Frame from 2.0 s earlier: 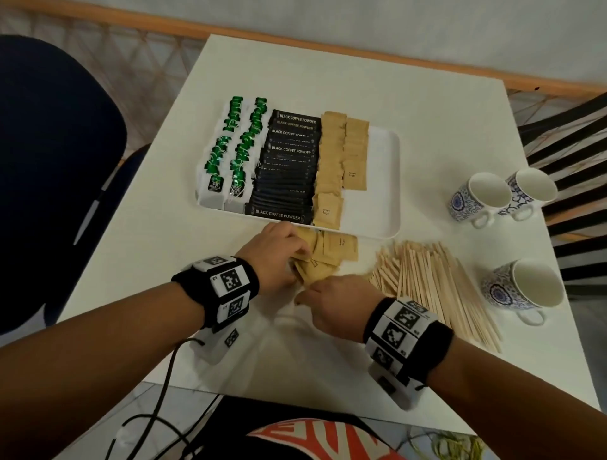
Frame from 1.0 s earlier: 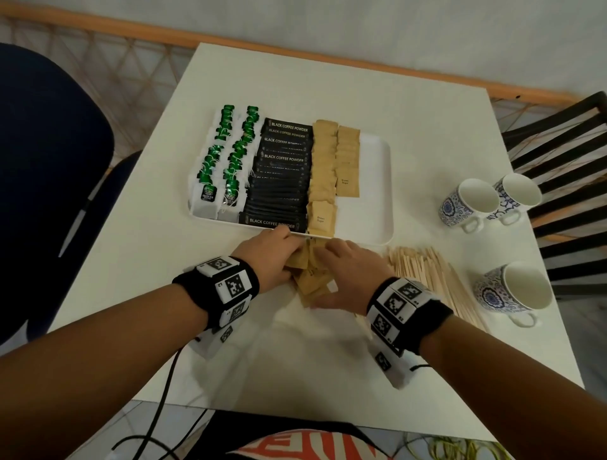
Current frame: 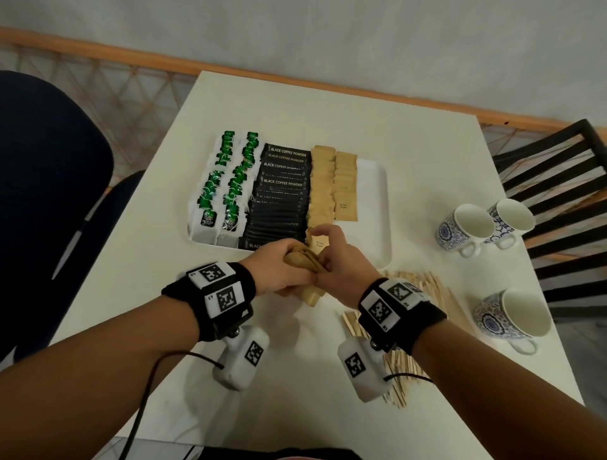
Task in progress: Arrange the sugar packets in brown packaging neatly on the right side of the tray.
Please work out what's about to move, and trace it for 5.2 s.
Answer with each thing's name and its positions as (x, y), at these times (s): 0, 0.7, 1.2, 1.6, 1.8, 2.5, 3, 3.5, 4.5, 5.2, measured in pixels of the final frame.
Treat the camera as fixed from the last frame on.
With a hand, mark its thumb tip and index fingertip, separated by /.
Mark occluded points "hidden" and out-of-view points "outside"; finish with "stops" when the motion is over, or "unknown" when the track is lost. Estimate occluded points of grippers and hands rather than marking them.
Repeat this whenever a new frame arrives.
bunch of brown sugar packets: (305, 263) (260, 249) (269, 244) (275, 231) (279, 223) (306, 184) (292, 178) (299, 182) (316, 192) (311, 185)
brown sugar packet: hidden (300, 282) (296, 278) (296, 278) (296, 277) (340, 205) (347, 210) (345, 214) hidden hidden
left hand: (314, 277)/(313, 255) (264, 253)/(259, 240) (270, 248)/(268, 236) (280, 233)/(276, 223) (285, 225)/(278, 216) (316, 184)/(310, 182) (301, 176)/(295, 175) (309, 180)/(303, 181) (326, 188)/(319, 187) (319, 187)/(312, 183)
right hand: (311, 274)/(313, 233) (297, 298)/(304, 263) (310, 289)/(294, 268) (313, 270)/(295, 255) (314, 263)/(299, 259) (343, 190)/(345, 179) (347, 199)/(350, 191) (345, 218)/(354, 191) (342, 197)/(342, 198) (365, 195)/(363, 188)

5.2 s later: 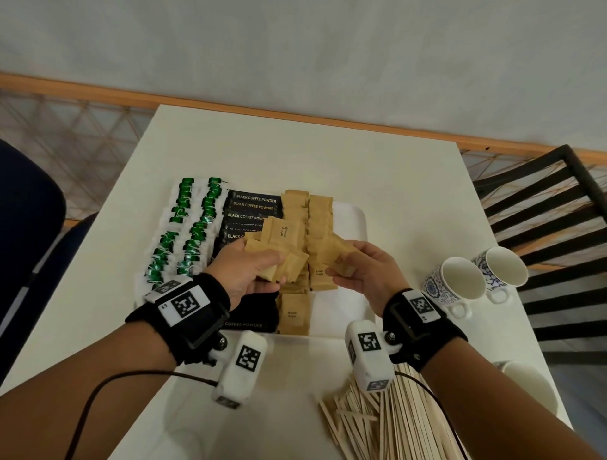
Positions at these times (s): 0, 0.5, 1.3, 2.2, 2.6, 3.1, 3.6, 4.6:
bunch of brown sugar packets: (278, 248) (277, 247) (296, 256) (280, 255) (281, 258) (277, 256) (278, 257) (288, 263)
brown sugar packet: (332, 252) (331, 279) (328, 288) hidden hidden hidden hidden hidden
brown sugar packet: hidden hidden hidden (327, 294) (327, 291) (324, 291) (325, 312) (324, 296)
left hand: (287, 253)/(280, 243) (286, 251)/(281, 241) (306, 261)/(299, 249) (292, 255)/(285, 246) (292, 258)/(284, 248) (288, 255)/(280, 247) (289, 257)/(282, 247) (305, 262)/(303, 255)
right hand: (341, 256)/(338, 247) (340, 280)/(334, 257) (333, 249)/(335, 244) (332, 289)/(334, 287) (321, 293)/(326, 269) (331, 276)/(328, 268) (327, 297)/(322, 298) (319, 264)/(317, 257)

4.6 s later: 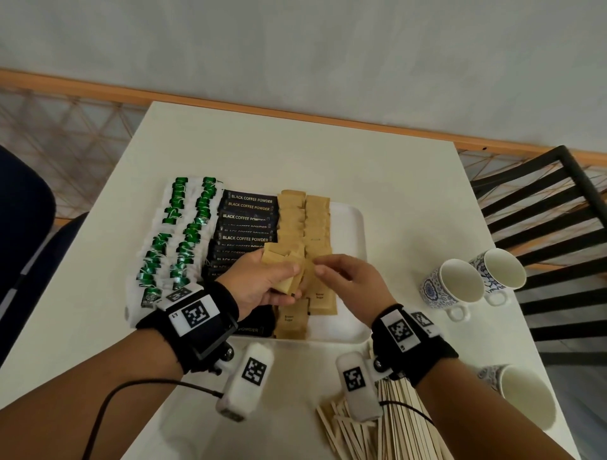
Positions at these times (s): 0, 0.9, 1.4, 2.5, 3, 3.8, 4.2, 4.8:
bunch of brown sugar packets: (285, 266) (276, 257) (285, 263) (287, 272) (293, 273) (289, 274) (296, 287) (292, 281)
left hand: (302, 265)/(300, 257) (289, 254)/(290, 250) (295, 261)/(298, 259) (298, 267)/(298, 264) (299, 268)/(297, 265) (292, 274)/(292, 266) (305, 282)/(309, 271) (292, 270)/(298, 263)
right hand: (316, 268)/(314, 260) (329, 311)/(335, 303) (321, 296)/(327, 276) (343, 281)/(341, 278) (342, 287)/(337, 278) (327, 284)/(334, 270) (334, 278)/(331, 261) (337, 289)/(339, 289)

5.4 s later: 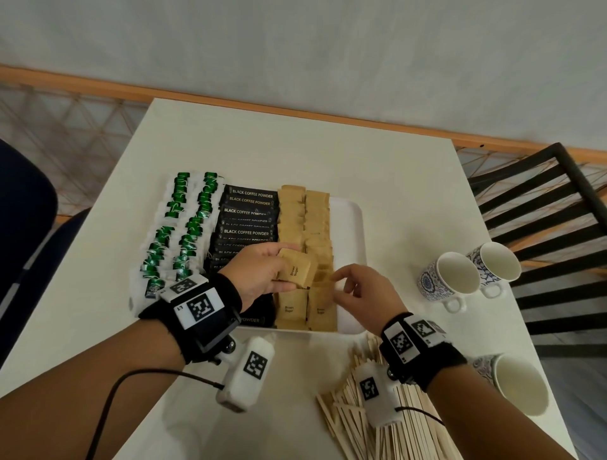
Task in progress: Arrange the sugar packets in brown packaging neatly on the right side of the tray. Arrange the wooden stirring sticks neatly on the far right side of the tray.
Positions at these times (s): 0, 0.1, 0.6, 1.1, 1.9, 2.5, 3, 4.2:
pile of wooden stirring sticks: (384, 425) (384, 425) (384, 425) (384, 425) (384, 425) (384, 425) (384, 425) (416, 419)
left hand: (289, 268)/(303, 251) (293, 273)/(307, 253) (303, 275)/(309, 263) (291, 266)/(300, 259) (268, 273)/(278, 268) (276, 272)/(285, 261) (278, 264)/(286, 255) (364, 444)/(383, 375)
right hand: (330, 290)/(331, 282) (332, 270)/(329, 268) (332, 308)/(332, 301) (329, 304)/(327, 296) (327, 300)/(333, 267) (329, 292)/(335, 257) (347, 281)/(344, 245) outside/(425, 373)

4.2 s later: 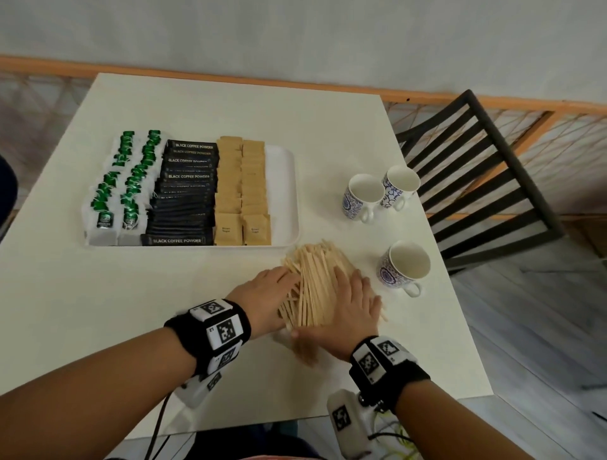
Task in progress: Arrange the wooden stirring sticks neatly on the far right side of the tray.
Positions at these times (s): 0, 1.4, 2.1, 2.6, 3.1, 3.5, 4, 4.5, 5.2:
pile of wooden stirring sticks: (318, 283) (244, 283) (242, 282) (244, 282) (242, 295) (245, 295) (255, 305) (260, 300) (260, 298)
brown sugar packet: hidden (222, 317) (224, 314) (216, 309) (194, 269) (238, 241) (251, 229) (241, 228) (239, 229)
left hand: (289, 319)/(304, 269) (234, 333)/(210, 294) (235, 320)/(210, 312) (214, 316)/(214, 287) (181, 279)/(193, 260) (232, 258)/(225, 244) (229, 327)/(282, 269) (242, 320)/(279, 269) (246, 319)/(282, 265)
right hand: (290, 329)/(341, 266) (259, 326)/(254, 268) (259, 324)/(254, 268) (259, 324)/(254, 268) (241, 297)/(255, 250) (251, 238)/(246, 235) (258, 221)/(255, 222) (232, 219)/(228, 219) (224, 222)/(226, 219)

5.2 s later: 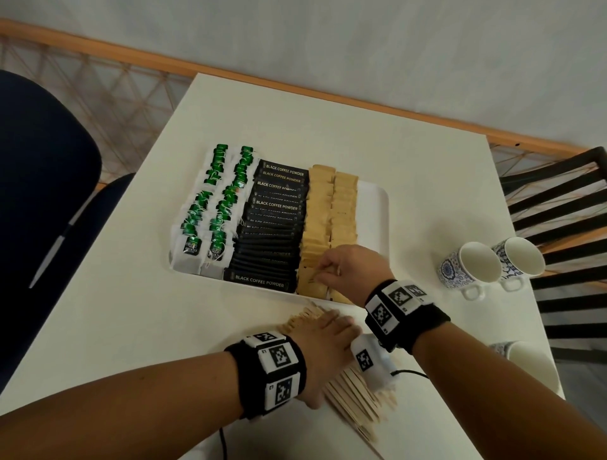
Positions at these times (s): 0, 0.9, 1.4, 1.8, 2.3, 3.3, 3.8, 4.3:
pile of wooden stirring sticks: (345, 375) (352, 374) (351, 375) (350, 377) (349, 378) (338, 374) (340, 359) (335, 331)
brown sugar packet: (330, 285) (344, 285) (344, 284) (344, 281) (344, 281) (348, 293) stops
left hand: (322, 391)/(369, 334) (320, 391)/(367, 335) (322, 390)/(368, 333) (321, 390)/(366, 335) (322, 392)/(368, 333) (323, 389)/(335, 339) (323, 361)/(331, 338) (313, 341)/(317, 322)
right hand: (314, 272)/(315, 267) (348, 276)/(347, 273) (349, 284)/(362, 251) (337, 285)/(343, 262) (337, 292)/(347, 251) (338, 388)/(336, 344) (348, 369)/(340, 339) (334, 348)/(333, 305)

